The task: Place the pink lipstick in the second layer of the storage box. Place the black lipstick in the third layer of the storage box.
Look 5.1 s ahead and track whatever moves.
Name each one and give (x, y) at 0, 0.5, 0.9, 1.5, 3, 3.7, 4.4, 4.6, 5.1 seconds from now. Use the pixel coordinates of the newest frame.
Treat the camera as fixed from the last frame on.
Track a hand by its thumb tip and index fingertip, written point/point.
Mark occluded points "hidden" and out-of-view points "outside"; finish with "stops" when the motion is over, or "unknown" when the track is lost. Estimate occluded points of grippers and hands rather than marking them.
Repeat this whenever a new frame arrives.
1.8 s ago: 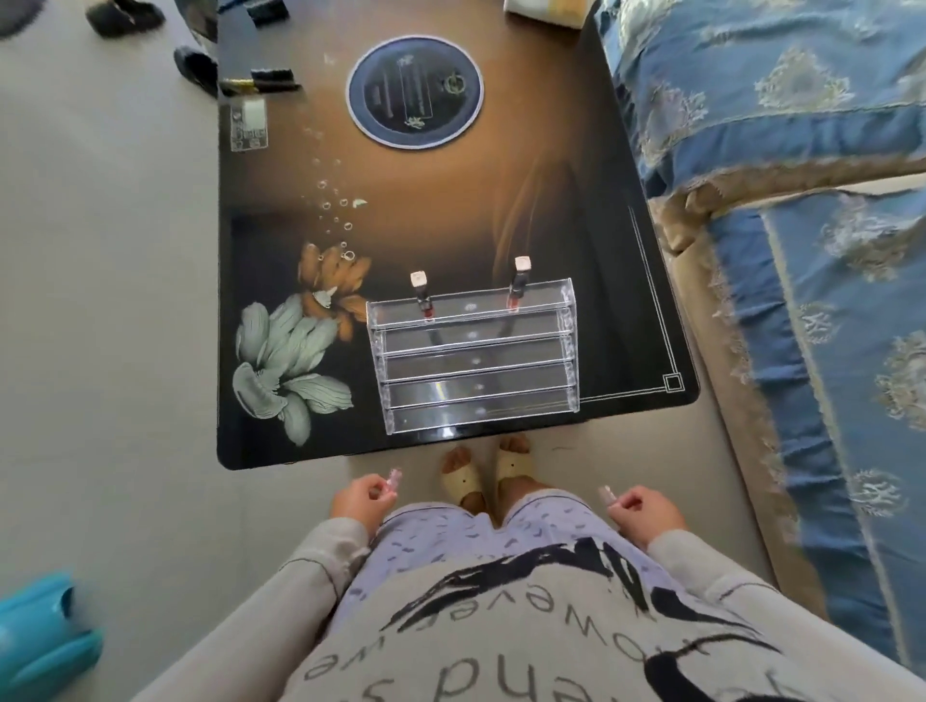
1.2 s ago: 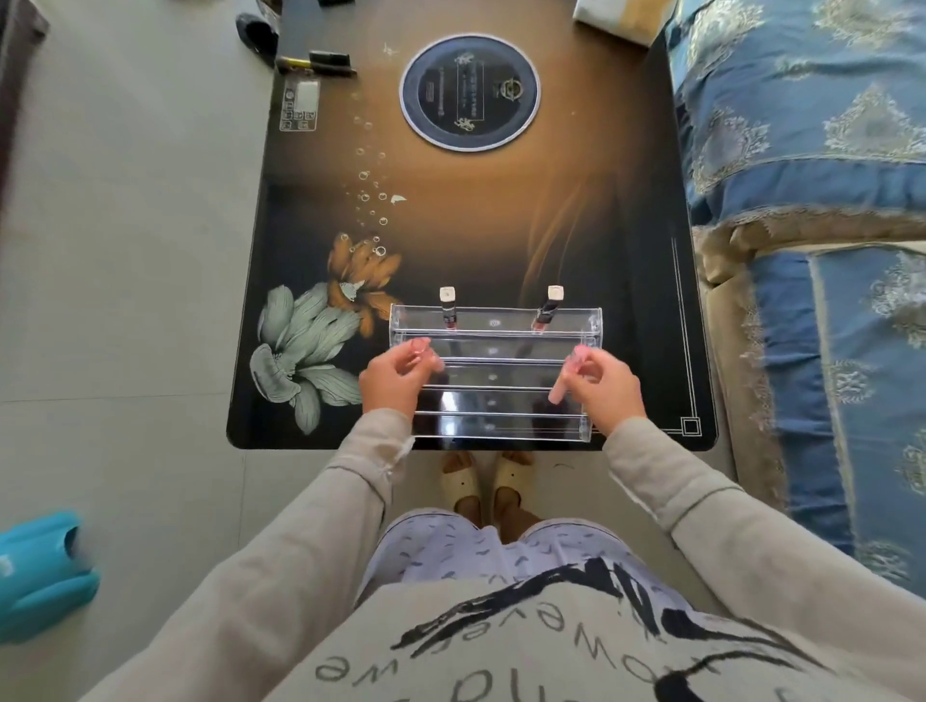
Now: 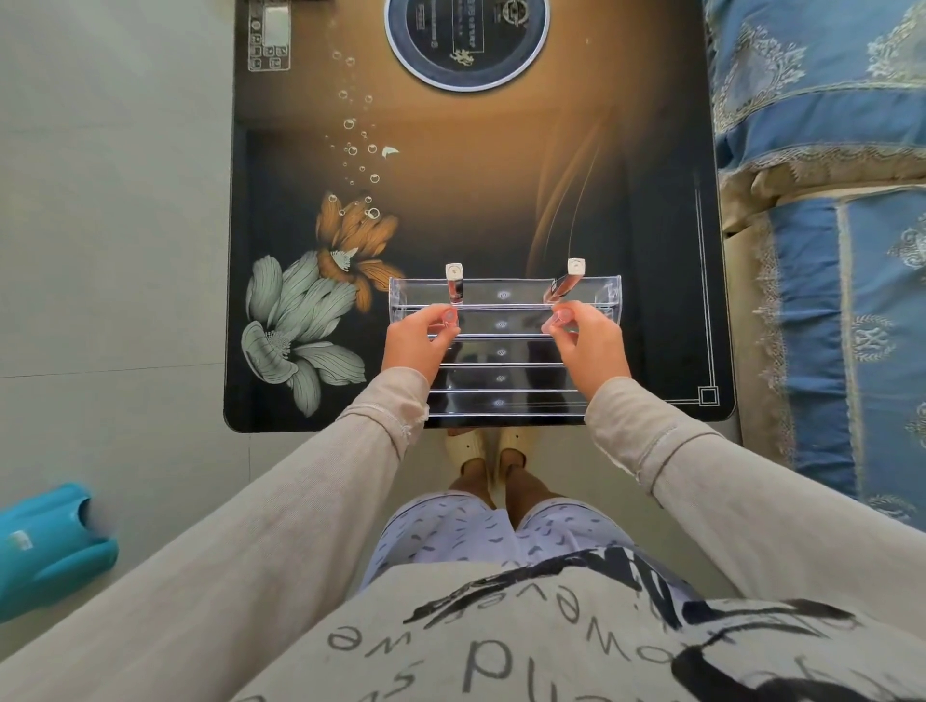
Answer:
left hand: (456, 322)/(455, 314) (457, 323)/(455, 317) (452, 336)/(447, 315) (361, 497)/(375, 495) outside outside outside outside outside
right hand: (548, 324)/(551, 315) (548, 329)/(551, 316) (565, 349)/(573, 322) (621, 496)/(613, 492) (397, 520)/(400, 521) (251, 512)/(260, 514) (77, 391)/(88, 401) (79, 365)/(94, 374) (76, 308)/(85, 315)

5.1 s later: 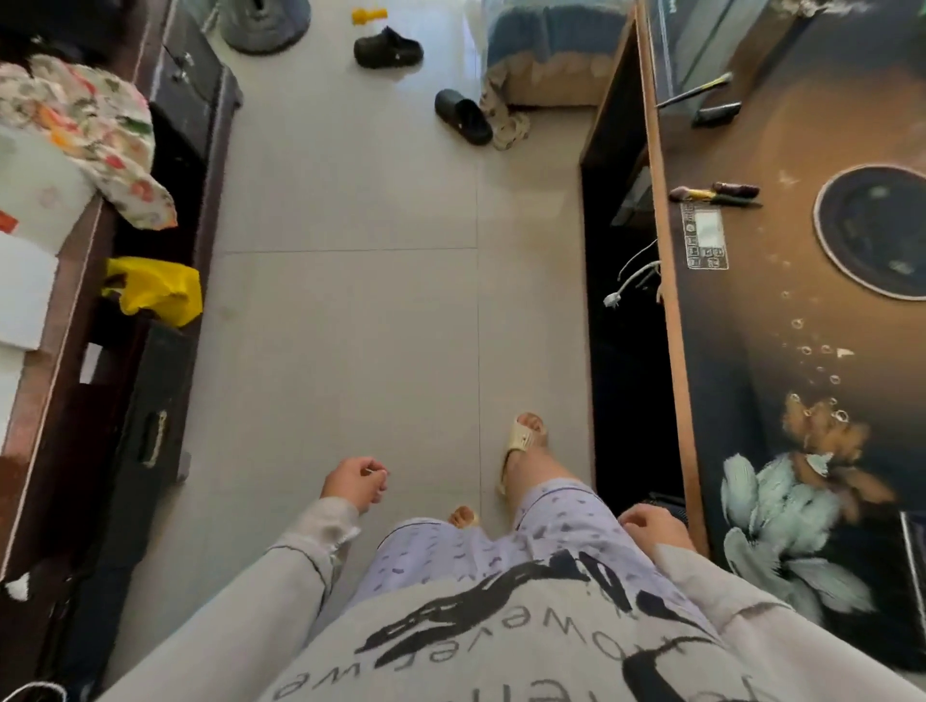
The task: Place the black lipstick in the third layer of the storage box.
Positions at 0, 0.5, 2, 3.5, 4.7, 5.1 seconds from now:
black lipstick: (716, 114) (716, 114) (716, 114) (724, 121) (613, 71) (664, 116)
black lipstick: (735, 190) (735, 190) (735, 190) (742, 195) (611, 186) (535, 218)
left hand: (372, 479)/(385, 480) (429, 375)/(436, 375) (527, 81)/(526, 93) (722, 119)/(717, 116) (615, 70)/(612, 75) (662, 119)/(661, 112)
right hand: (628, 524)/(616, 526) (625, 324)/(613, 331) (639, 178)/(632, 164) (740, 183)/(735, 205) (602, 187)/(612, 175) (533, 210)/(530, 207)

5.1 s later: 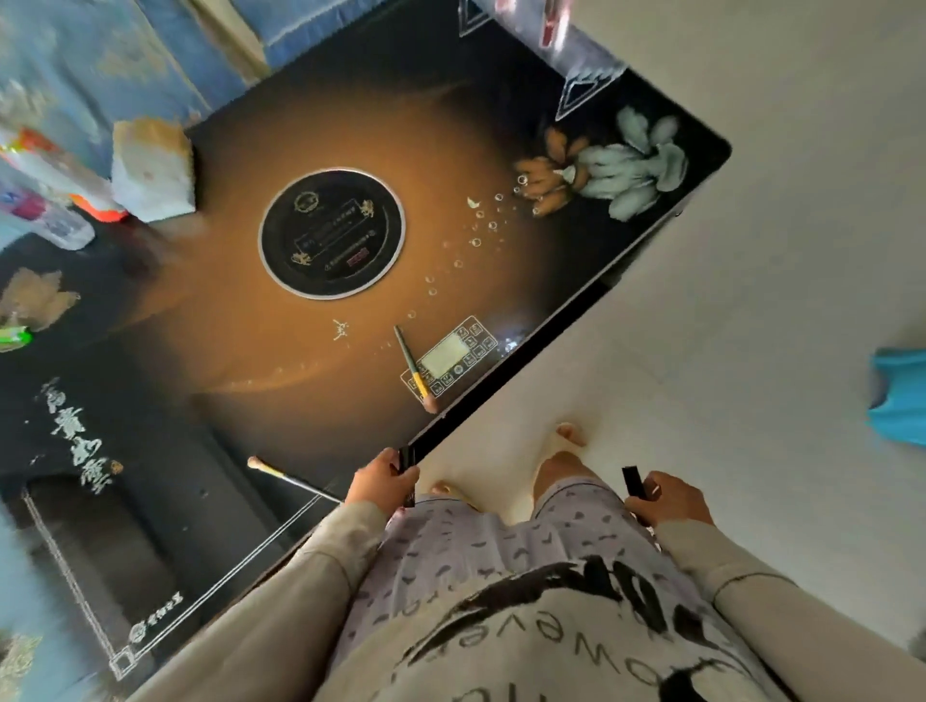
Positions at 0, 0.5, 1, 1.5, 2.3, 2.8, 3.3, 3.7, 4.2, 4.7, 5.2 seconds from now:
black lipstick: (407, 470) (597, 385) (675, 314) (799, 153) (819, 103) (759, 32) outside outside (690, 24) (619, 2) (594, 10)
black lipstick: (637, 492) (812, 481) (906, 399) outside outside outside outside outside outside outside outside
left hand: (411, 469)/(401, 478) (597, 391)/(574, 386) (673, 322)/(648, 318) (783, 168)/(772, 163) (801, 127)/(814, 114) (745, 56)/(758, 44) outside (689, 12)/(701, 6) (685, 24)/(687, 42) (612, 4)/(618, 16) (590, 8)/(596, 26)
right hand: (623, 504)/(645, 505) (791, 494)/(805, 501) (874, 412)/(885, 416) outside/(925, 348) outside (911, 20)/(920, 16) outside outside outside outside outside

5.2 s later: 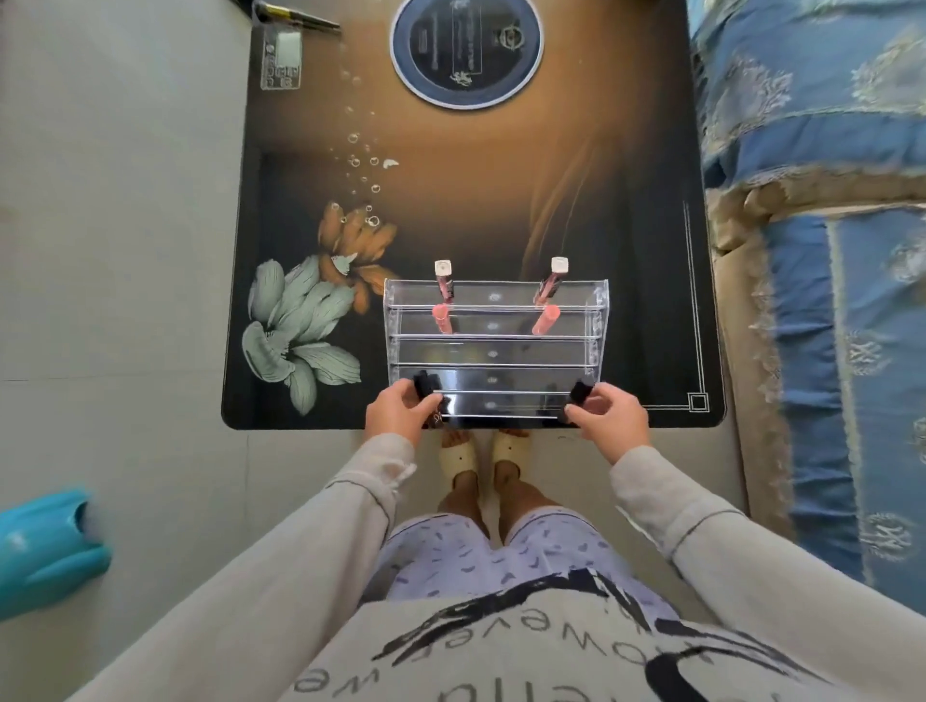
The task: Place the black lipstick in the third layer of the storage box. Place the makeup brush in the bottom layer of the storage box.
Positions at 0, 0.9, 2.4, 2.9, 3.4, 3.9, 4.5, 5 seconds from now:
black lipstick: (427, 394) (439, 357) (452, 353) (452, 353) (452, 353) (452, 353) hidden hidden
black lipstick: (577, 398) (542, 356) (538, 356) (538, 356) (538, 356) hidden hidden hidden
left hand: (435, 394)/(421, 396) (451, 360)/(443, 347) (347, 512)/(355, 510) (366, 573)/(376, 564) outside outside outside outside/(15, 691)
right hand: (565, 410)/(571, 405) (533, 365)/(536, 349) (600, 527)/(593, 530) (580, 465)/(578, 473) (462, 489)/(465, 512) (359, 542)/(361, 550) (270, 535)/(289, 525) (55, 451)/(64, 459)

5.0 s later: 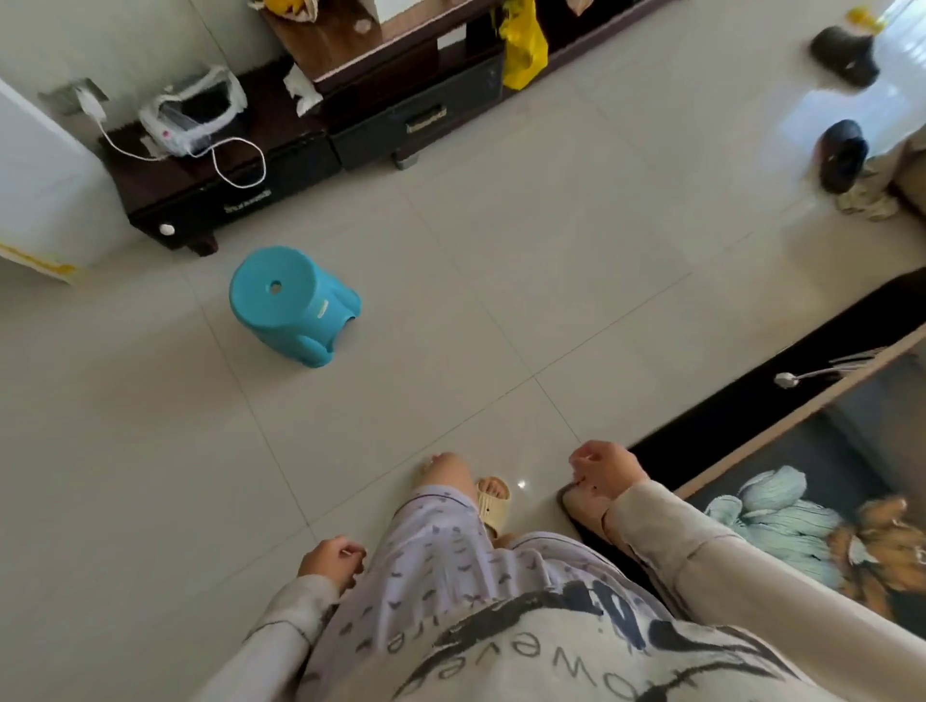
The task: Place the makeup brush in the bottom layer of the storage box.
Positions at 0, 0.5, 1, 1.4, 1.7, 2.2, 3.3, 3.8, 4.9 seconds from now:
thick makeup brush with green handle and gold ferrule: outside outside outside outside outside outside outside outside (890, 257)
left hand: (359, 551)/(369, 555) (428, 285)/(436, 287) (531, 217)/(544, 214) (611, 181)/(616, 188) (675, 147)/(689, 146) (869, 93)/(886, 88) outside outside outside
right hand: (580, 463)/(569, 466) (605, 412)/(595, 416) (659, 376)/(647, 376) (792, 283)/(787, 278) (820, 276)/(814, 272) (833, 270)/(836, 259) outside outside (904, 243)/(901, 248)

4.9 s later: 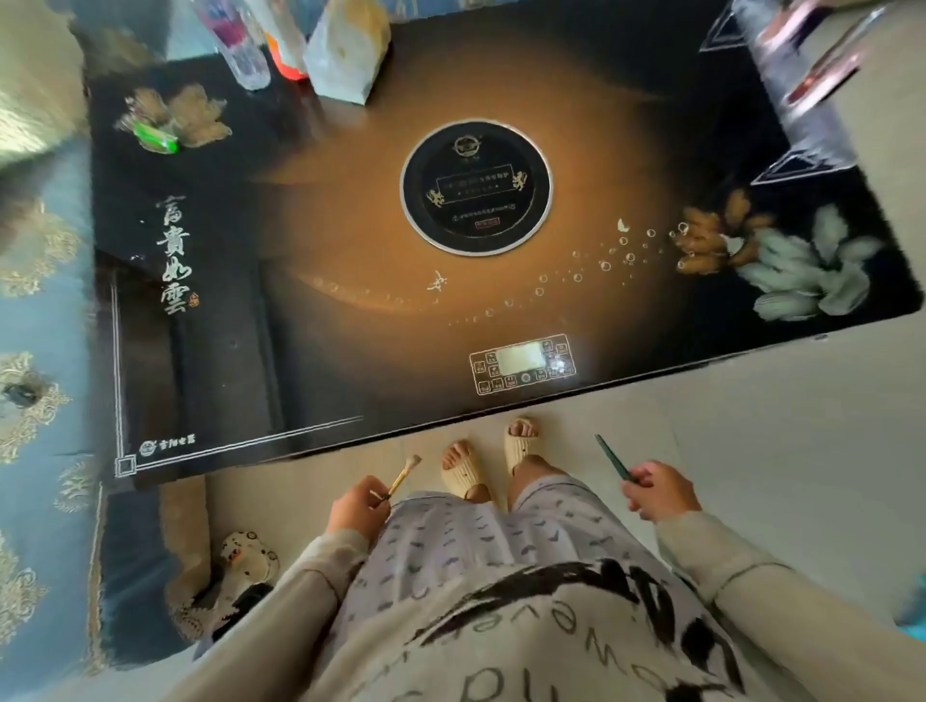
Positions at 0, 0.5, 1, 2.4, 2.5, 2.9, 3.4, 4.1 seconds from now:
slim makeup brush with small pale tip: (392, 488) (544, 412) (711, 456) outside outside outside outside outside
thick makeup brush with green handle and gold ferrule: (629, 478) (707, 620) (882, 643) outside outside outside outside outside
left hand: (387, 502)/(391, 500) (527, 413)/(533, 413) (705, 452)/(699, 456) outside outside outside outside outside
right hand: (622, 489)/(626, 484) (705, 628)/(704, 628) (878, 648)/(878, 647) outside outside outside outside outside

